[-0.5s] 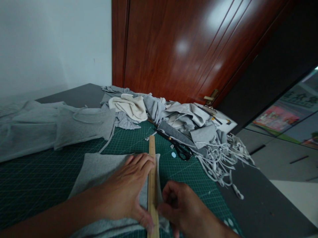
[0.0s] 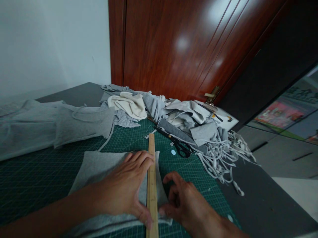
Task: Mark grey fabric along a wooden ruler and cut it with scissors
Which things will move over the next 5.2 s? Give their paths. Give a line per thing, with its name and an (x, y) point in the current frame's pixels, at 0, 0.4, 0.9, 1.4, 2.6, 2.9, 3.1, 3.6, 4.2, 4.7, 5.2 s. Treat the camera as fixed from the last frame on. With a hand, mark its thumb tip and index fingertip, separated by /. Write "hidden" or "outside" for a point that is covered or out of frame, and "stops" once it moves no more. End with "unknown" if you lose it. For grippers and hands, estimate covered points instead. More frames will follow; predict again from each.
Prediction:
wooden ruler: (152, 185) (152, 185) (153, 182) (153, 181) (152, 177) stops
grey fabric panel: (109, 180) (109, 180) (109, 179) (109, 178) (108, 175) (108, 174) (108, 173) (109, 174) (109, 171) (109, 173) (109, 174)
left hand: (156, 226)/(157, 169) (157, 227)/(159, 167) (159, 226)/(159, 168) (160, 225)/(158, 169) (150, 221)/(162, 166) (148, 218)/(161, 166) (149, 219)/(161, 167) (153, 220)/(161, 167) (150, 215)/(159, 167) (151, 213)/(157, 161) (150, 217)/(156, 162)
right hand: (165, 216)/(161, 186) (169, 228)/(159, 192) (169, 229)/(156, 192) (169, 230)/(156, 192) (164, 216)/(154, 187) (160, 216)/(153, 187) (159, 216)/(153, 184) (163, 209)/(153, 185) (162, 155)/(158, 149) (156, 158)/(157, 156) (155, 160)/(157, 160)

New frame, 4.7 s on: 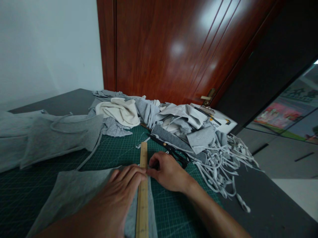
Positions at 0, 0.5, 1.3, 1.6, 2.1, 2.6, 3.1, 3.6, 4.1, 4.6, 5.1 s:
light blue tailor's chalk: hidden hidden hidden hidden hidden hidden (168, 162) (169, 164) (164, 156) (152, 166) (154, 164)
right hand: (149, 172)/(149, 170) (148, 175)/(149, 175) (146, 176)/(149, 177) (149, 174)/(149, 174) (152, 176)/(150, 166) (151, 174)/(153, 162) (169, 165)/(165, 162) (170, 166)/(169, 164) (163, 159)/(161, 156) (145, 170)/(151, 166) (150, 168)/(153, 165)

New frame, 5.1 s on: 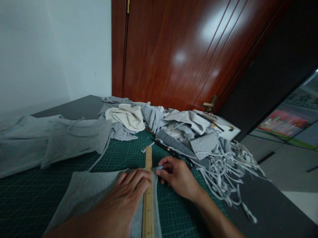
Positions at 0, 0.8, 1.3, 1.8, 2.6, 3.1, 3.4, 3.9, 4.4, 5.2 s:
wooden ruler: (148, 198) (148, 198) (149, 201) (149, 202) (149, 207) stops
light blue tailor's chalk: (160, 168) (159, 168) (159, 168) (159, 168) (159, 168) (159, 169) (159, 168) (159, 169) (161, 192) outside
left hand: outside/(156, 186) outside/(155, 186) outside/(158, 186) outside/(158, 189) outside/(157, 190) outside/(160, 192) outside/(158, 196) outside/(158, 186) outside/(154, 190) outside/(157, 186)
right hand: (155, 172)/(158, 169) (157, 172)/(158, 168) (158, 172)/(158, 168) (158, 172)/(158, 168) (157, 172)/(157, 169) (158, 173)/(156, 169) (158, 173)/(156, 169) (158, 173)/(157, 170) (160, 202)/(158, 197) outside

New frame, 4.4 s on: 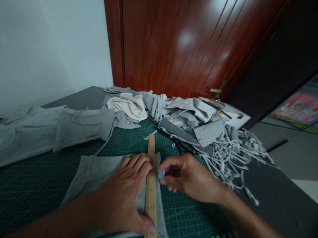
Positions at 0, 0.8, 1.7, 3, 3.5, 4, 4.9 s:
light blue tailor's chalk: (161, 175) (162, 221) hidden (170, 235) hidden hidden (171, 212)
left hand: (150, 235)/(155, 172) outside/(158, 169) (138, 205)/(159, 170) (141, 224)/(158, 172) outside/(156, 169) (150, 236)/(157, 170) (149, 227)/(157, 174)
right hand: (160, 182)/(159, 178) (167, 237)/(158, 236) (174, 234)/(163, 235) outside outside outside (160, 235)/(156, 226)

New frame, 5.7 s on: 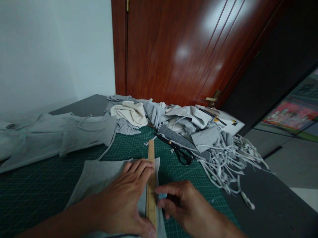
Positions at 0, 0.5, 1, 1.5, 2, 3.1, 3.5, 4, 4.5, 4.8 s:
light blue tailor's chalk: (162, 196) (162, 200) (161, 204) (161, 208) (159, 213) (156, 216) (156, 215) (161, 212) (162, 215) (161, 215)
left hand: (156, 234)/(159, 175) (152, 237)/(158, 174) outside/(159, 174) outside/(158, 177) (153, 237)/(158, 179) (154, 237)/(159, 177) outside/(159, 186) outside/(160, 182) outside/(158, 179) outside/(158, 178)
right hand: (158, 206)/(153, 212) (164, 168)/(164, 168) (158, 180)/(155, 179) (155, 222)/(155, 204) (150, 224)/(152, 214) (151, 229)/(150, 217) (150, 229)/(149, 218) (159, 229)/(158, 218) (162, 227)/(159, 227) (158, 227)/(153, 221)

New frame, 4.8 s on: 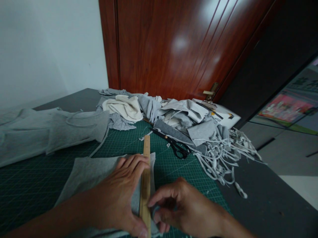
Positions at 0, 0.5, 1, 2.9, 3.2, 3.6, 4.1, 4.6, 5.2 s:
wooden ruler: (146, 187) (146, 187) (145, 186) (146, 179) (146, 180) (146, 183) (145, 184) stops
light blue tailor's chalk: (155, 210) (155, 221) hidden hidden hidden (157, 224) (154, 217) (150, 211) (150, 180)
left hand: outside/(153, 173) (144, 236)/(153, 172) (144, 231)/(152, 174) (141, 223)/(154, 171) (142, 227)/(153, 167) (144, 229)/(153, 169) (146, 230)/(153, 171) (143, 233)/(152, 168) (148, 232)/(149, 177)
right hand: (152, 222)/(147, 216) (159, 226)/(153, 226) outside/(152, 227) unknown

